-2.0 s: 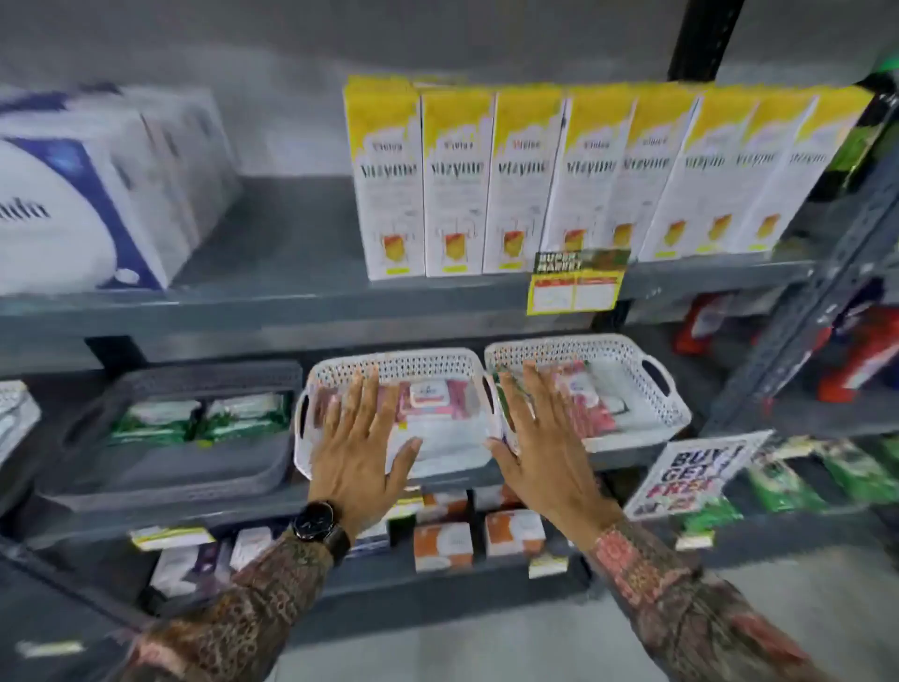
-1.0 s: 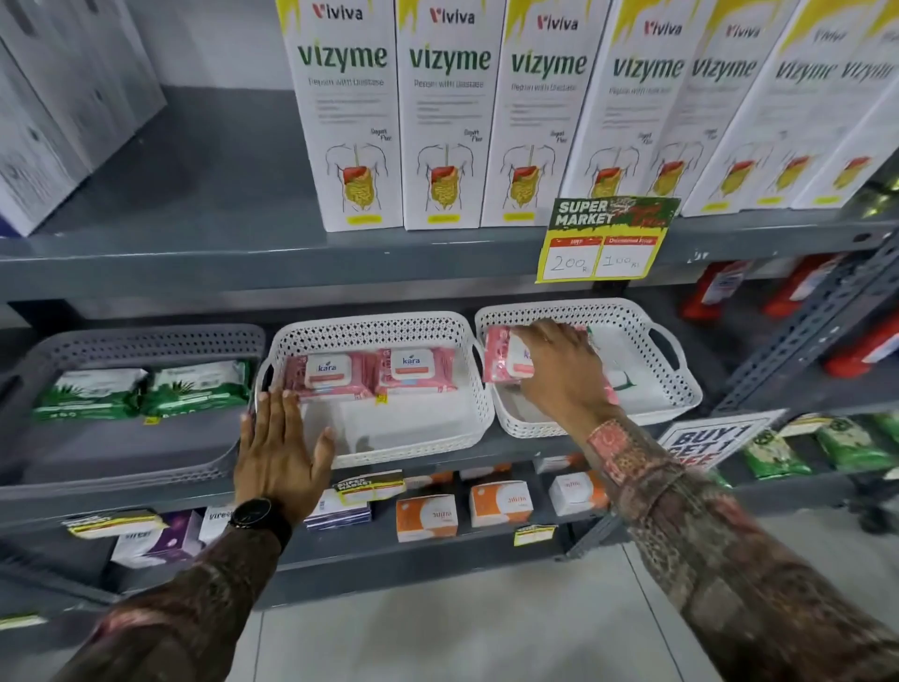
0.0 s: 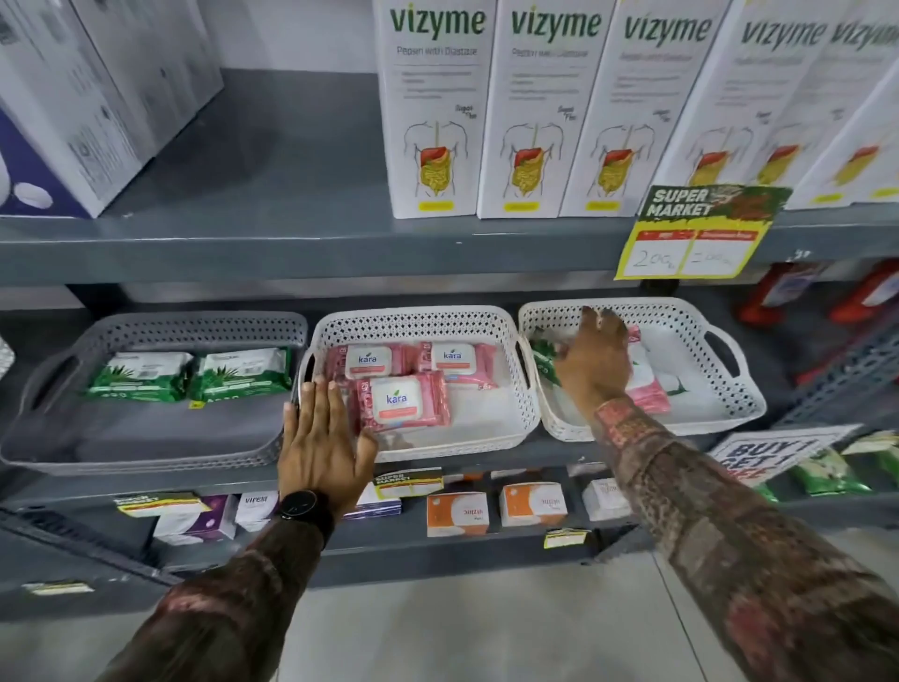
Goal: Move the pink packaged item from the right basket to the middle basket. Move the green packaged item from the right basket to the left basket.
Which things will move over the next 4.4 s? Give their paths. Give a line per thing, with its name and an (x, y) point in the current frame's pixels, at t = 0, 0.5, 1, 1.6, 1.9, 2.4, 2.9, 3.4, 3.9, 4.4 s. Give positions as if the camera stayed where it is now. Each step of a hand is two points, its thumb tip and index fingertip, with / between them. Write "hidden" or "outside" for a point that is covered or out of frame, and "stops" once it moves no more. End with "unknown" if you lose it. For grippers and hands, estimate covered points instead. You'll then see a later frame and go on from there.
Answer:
pink Kara wipes pack: (639, 371) (604, 328) (459, 387) (479, 393) stops
green wipes pack: (548, 359) (548, 359) (548, 359) (550, 355) (550, 350) (323, 310) (99, 403) (133, 413) stops
green wipes pack: (667, 381) (667, 381) (667, 381) (667, 381) (667, 381) (667, 381) (667, 381) (667, 381) (667, 381) (623, 349)
left hand: (363, 430)/(328, 387) (365, 428)/(332, 385) (364, 427)/(331, 388) (365, 428)/(333, 390) (364, 427)/(333, 387) (206, 414)/(182, 368) (48, 441)/(17, 403) (92, 414)/(53, 378) (444, 398)/(421, 348) (464, 406)/(434, 358)
right hand: (564, 348)/(590, 317) (588, 363)/(629, 320) (477, 410)/(450, 358) (556, 379)/(557, 340) (564, 376)/(561, 332) (352, 344)/(340, 287) (131, 430)/(103, 381) (174, 416)/(172, 350) (540, 375)/(559, 327) (617, 370)/(645, 341)

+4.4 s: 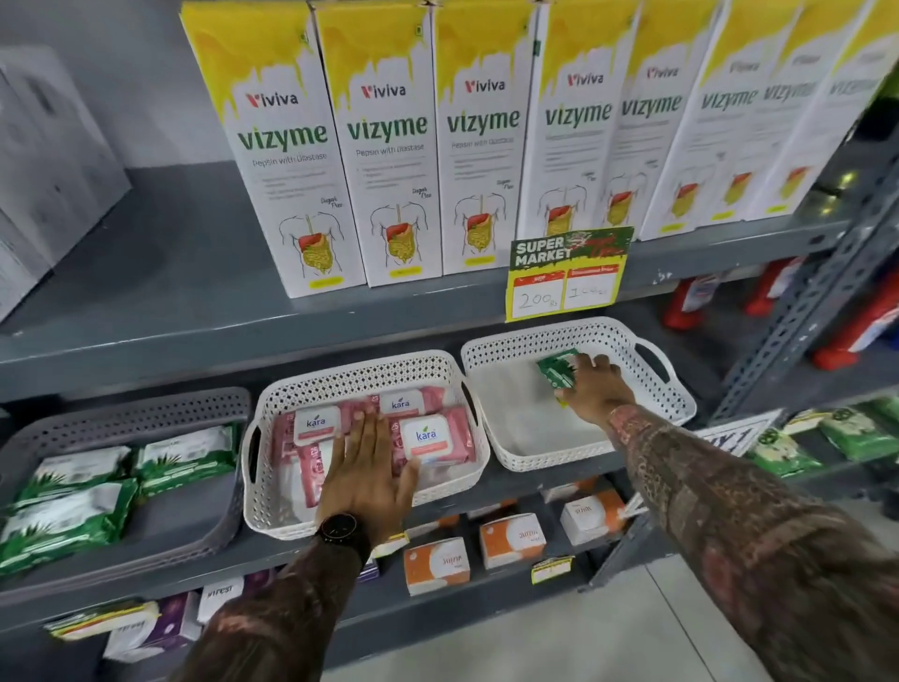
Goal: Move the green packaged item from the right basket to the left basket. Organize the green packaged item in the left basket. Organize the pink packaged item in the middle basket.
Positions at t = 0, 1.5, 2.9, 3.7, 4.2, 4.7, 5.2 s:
pink Kara wipes pack: (323, 465) (323, 465) (323, 465) (323, 465) (351, 459) (323, 475) (342, 477)
pink Kara wipes pack: (430, 437) (430, 437) (430, 437) (430, 437) (419, 441) (405, 459) (400, 466)
green wipes pack: (63, 525) (63, 525) (62, 544) (38, 544) stops
green wipes pack: (565, 371) (177, 498) (196, 514) (172, 519) stops
left hand: (411, 456)/(378, 412) (53, 576)/(20, 537) (90, 497)/(83, 459) (231, 446)/(225, 401) (359, 487)/(347, 429) (320, 490)/(323, 441) (342, 437)/(321, 408)
right hand: (558, 393)/(579, 361) (183, 508)/(148, 483) (130, 496)/(166, 443) (301, 442)/(305, 387) (427, 469)/(407, 414) (421, 482)/(404, 432) (374, 433)/(393, 388)

